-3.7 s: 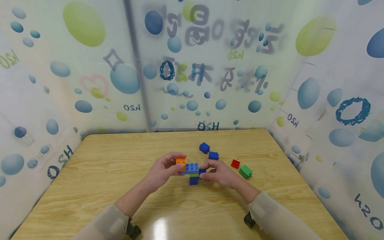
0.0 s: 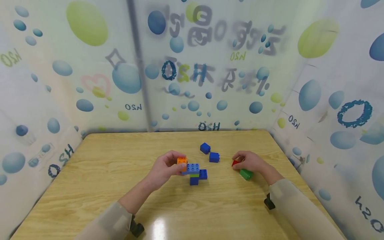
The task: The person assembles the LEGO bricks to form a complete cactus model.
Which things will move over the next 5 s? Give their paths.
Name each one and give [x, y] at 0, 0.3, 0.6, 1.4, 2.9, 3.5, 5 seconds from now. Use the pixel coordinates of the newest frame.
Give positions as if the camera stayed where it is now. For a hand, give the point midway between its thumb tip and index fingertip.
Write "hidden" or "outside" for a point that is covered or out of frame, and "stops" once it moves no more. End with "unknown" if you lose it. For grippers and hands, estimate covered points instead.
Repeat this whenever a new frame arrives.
red LEGO brick: [236, 163] [234, 158] [230, 154] [215, 162] [207, 167] stops
right hand: [230, 164] [228, 159] [224, 154] [211, 160] [201, 169] stops

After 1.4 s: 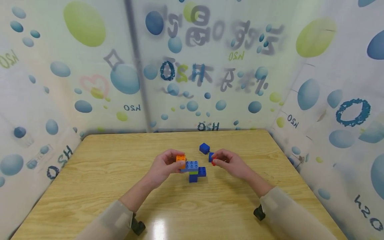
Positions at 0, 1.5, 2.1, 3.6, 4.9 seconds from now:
red LEGO brick: [214, 162] [206, 167] stops
right hand: [210, 160] [201, 169] [200, 169] [200, 170] [225, 159]

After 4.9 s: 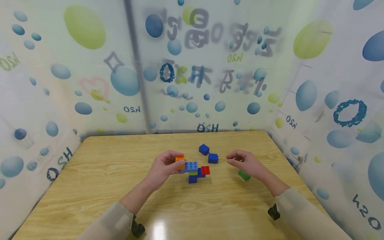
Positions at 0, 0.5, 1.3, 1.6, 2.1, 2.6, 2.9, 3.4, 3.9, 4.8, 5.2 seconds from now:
green LEGO brick: [244, 175] [244, 175] [245, 173] [244, 172] [241, 167] [236, 164] [233, 163] [224, 163] [216, 165] [211, 166] [211, 166]
right hand: [225, 159] [242, 166] [242, 174] [242, 173] [237, 167] [232, 162] [228, 161] [219, 161] [213, 163] [204, 165] [204, 164]

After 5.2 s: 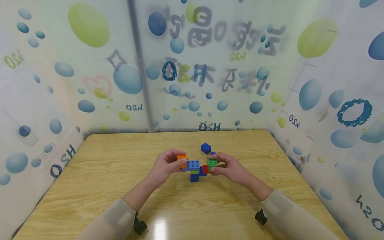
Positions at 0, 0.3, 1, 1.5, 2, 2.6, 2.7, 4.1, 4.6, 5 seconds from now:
right hand: [206, 163] [206, 162] [205, 162] [207, 160] [221, 159] [222, 156] [221, 156] [215, 158] [219, 154] [217, 150]

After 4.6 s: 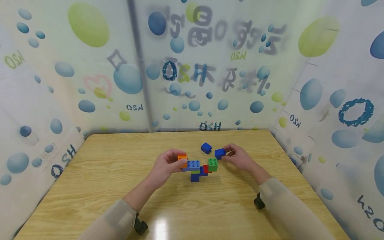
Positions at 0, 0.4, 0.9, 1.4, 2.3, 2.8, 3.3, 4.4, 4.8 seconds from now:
dark blue LEGO brick: [220, 153] [219, 150] [209, 151] [200, 154] [196, 160] stops
right hand: [219, 154] [217, 150] [207, 149] [197, 153] [190, 157] [191, 157] [191, 158] [213, 147] [216, 150]

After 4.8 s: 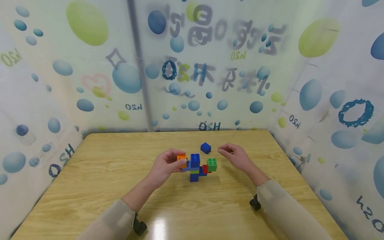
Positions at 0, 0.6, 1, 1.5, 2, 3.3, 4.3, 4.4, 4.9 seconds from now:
dark blue LEGO brick: [206, 148] [206, 148] [205, 147] [206, 147] [206, 147] [218, 139] [204, 146] [202, 147] [198, 151]
right hand: [215, 150] [206, 147] [203, 148] [203, 150] [204, 150] [214, 140] [201, 144] [199, 145] [194, 150]

